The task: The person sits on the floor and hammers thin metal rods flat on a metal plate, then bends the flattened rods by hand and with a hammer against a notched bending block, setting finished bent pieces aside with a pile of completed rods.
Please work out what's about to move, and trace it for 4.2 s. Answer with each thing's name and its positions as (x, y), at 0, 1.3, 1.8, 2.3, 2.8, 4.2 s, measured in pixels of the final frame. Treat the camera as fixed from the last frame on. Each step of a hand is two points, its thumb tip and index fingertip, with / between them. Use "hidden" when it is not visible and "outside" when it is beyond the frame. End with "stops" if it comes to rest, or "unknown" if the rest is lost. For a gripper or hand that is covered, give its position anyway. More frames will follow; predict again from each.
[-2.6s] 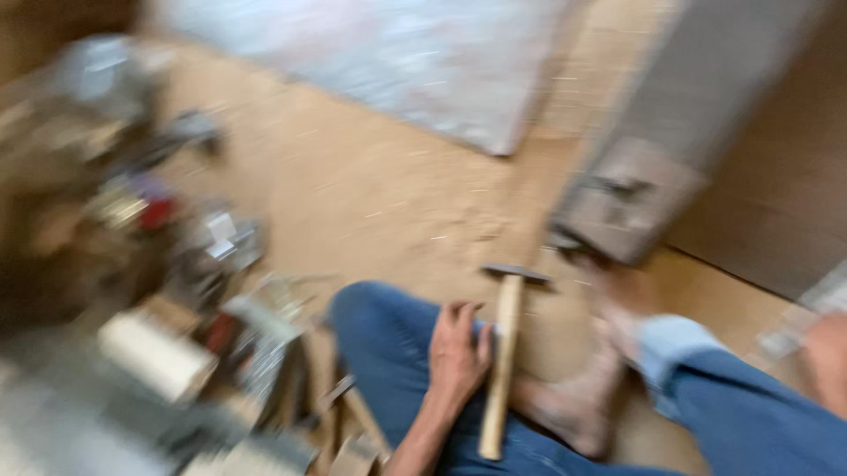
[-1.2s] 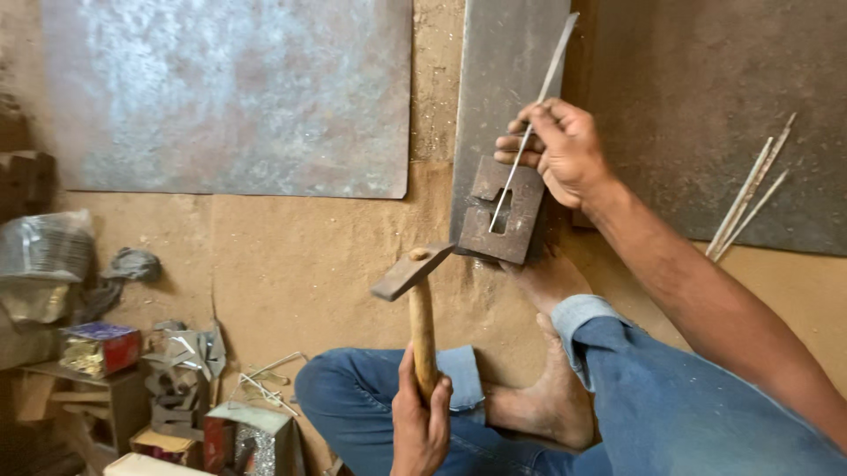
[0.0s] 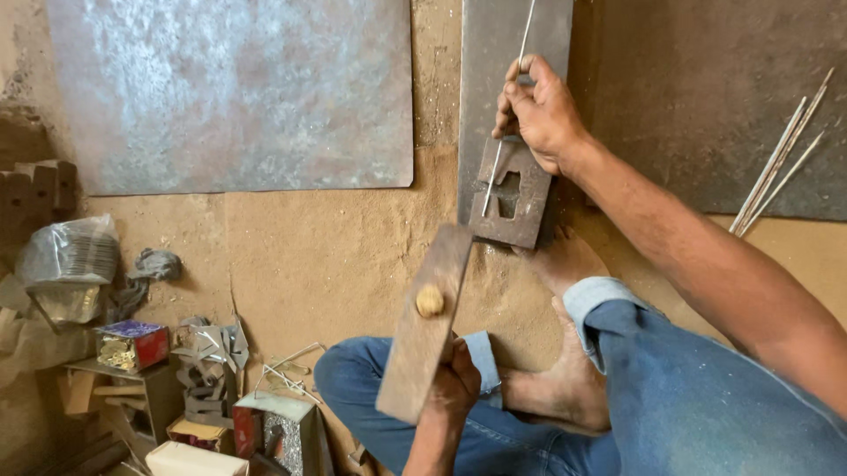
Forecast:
wooden-handled hammer: (430, 324) (444, 263) (425, 275) (427, 274) (431, 282) (444, 243)
thin metal rod: (511, 103) (498, 107) outside (523, 42) (553, 90) (490, 126)
left hand: (460, 322)/(447, 320) (457, 318)/(425, 290) (453, 325)/(424, 303) (452, 328)/(424, 306) (454, 338)/(429, 312) (456, 318)/(429, 290)
right hand: (504, 83)/(506, 79) (496, 84)/(497, 86) outside (535, 17)/outside (571, 37)/(582, 5) (484, 87)/(485, 72)

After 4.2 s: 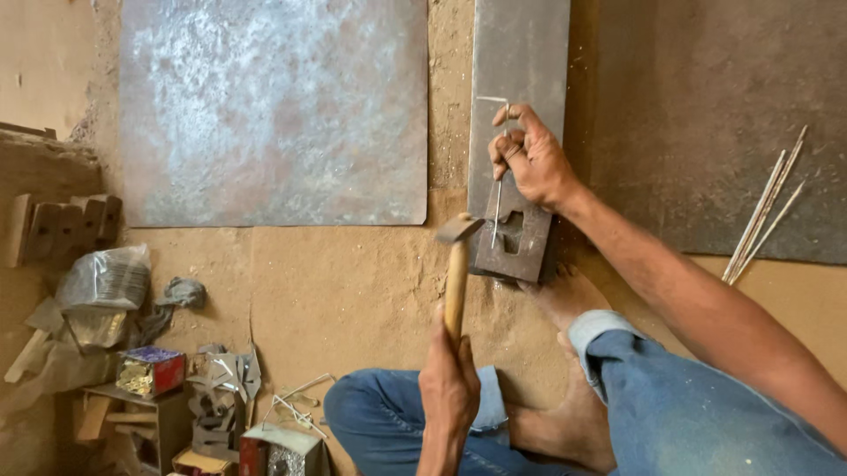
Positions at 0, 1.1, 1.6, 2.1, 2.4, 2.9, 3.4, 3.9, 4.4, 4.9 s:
wooden-handled hammer: (457, 278) (450, 303) (450, 297) (327, 345) (395, 92) (491, 312) (436, 412) (431, 342) (472, 371) (472, 371)
thin metal rod: (500, 172) (523, 161) (515, 166) (552, 196) (550, 203) (542, 202) (539, 207) (545, 201) (507, 240) (484, 287)
left hand: (467, 351)/(442, 322) (467, 359)/(438, 333) (464, 350)/(434, 322) (315, 351)/(309, 331) (413, 60)/(406, 56) (489, 377)/(479, 368) (447, 406)/(440, 385) (462, 401)/(458, 397) (491, 313)/(505, 299) (483, 309)/(507, 325)
right hand: (495, 139)/(495, 126) (527, 127)/(529, 118) (510, 143)/(514, 128) (550, 166)/(557, 157) (543, 175)/(548, 165) (537, 175)/(545, 170) (535, 174)/(544, 169) (536, 172)/(545, 170) (512, 208)/(517, 209) (508, 267)/(507, 264)

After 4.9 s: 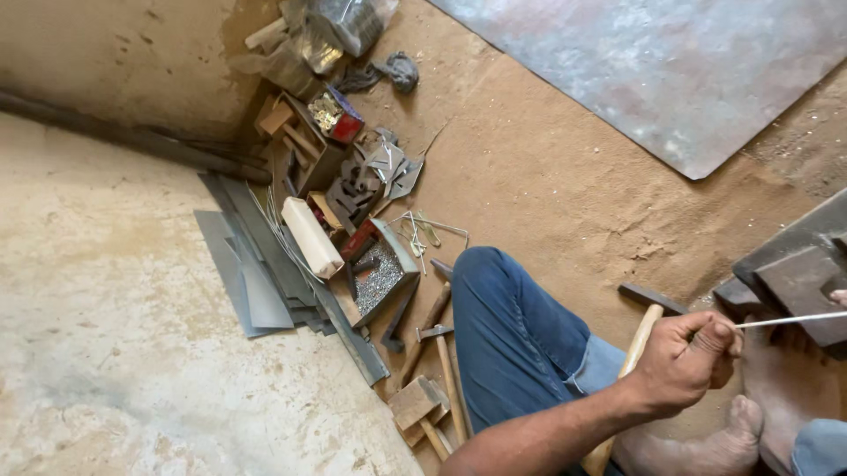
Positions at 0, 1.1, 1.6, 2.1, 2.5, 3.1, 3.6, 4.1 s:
thin metal rod: (787, 320) (439, 225) (436, 234) (432, 243) stops
thin metal rod with bent ends: (438, 225) (438, 225) (419, 219) (397, 212) (378, 218) (657, 285) (743, 354) (740, 308)
left hand: (720, 326)/(726, 359) (448, 237)/(452, 235) (461, 231)/(462, 220) (393, 209)/(391, 202) (347, 224)/(350, 219) (575, 275)/(579, 270) (663, 353)/(670, 351) (720, 315)/(727, 308)
right hand: (792, 314)/(796, 311) (779, 325)/(788, 302) (788, 328)/(797, 311) (832, 322)/(831, 313) (820, 311)/(813, 305) (822, 349)/(799, 330) (811, 351)/(804, 367) (762, 321)/(756, 304)

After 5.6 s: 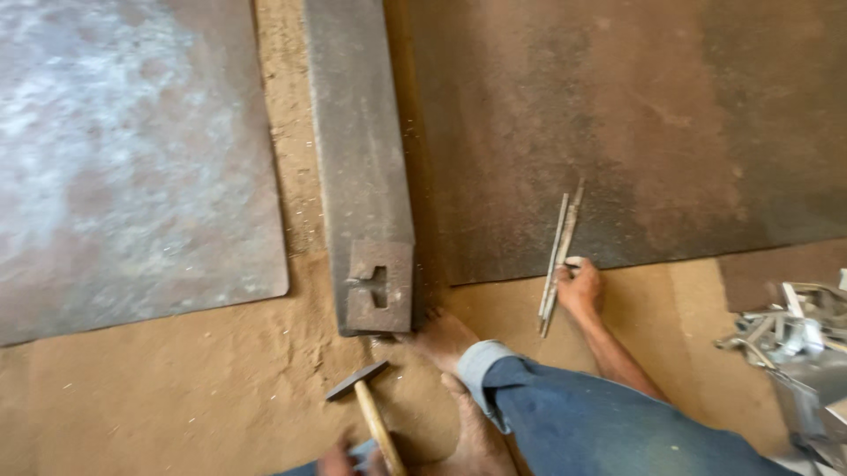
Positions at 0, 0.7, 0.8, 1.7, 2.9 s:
wooden-handled hammer: (372, 416) (306, 434) (305, 414) (335, 340) (312, 370)
thin metal rod: (565, 260) (437, 223) (389, 222) (367, 217) (352, 215)
left hand: (366, 448)/(322, 427) outside/(315, 460) (343, 462)/(305, 439) (349, 406)/(320, 381) (340, 414)/(317, 403)
right hand: (559, 262)/(567, 260) (439, 208)/(435, 192) (385, 198)/(378, 196) (362, 196)/(361, 187) (347, 201)/(343, 197)

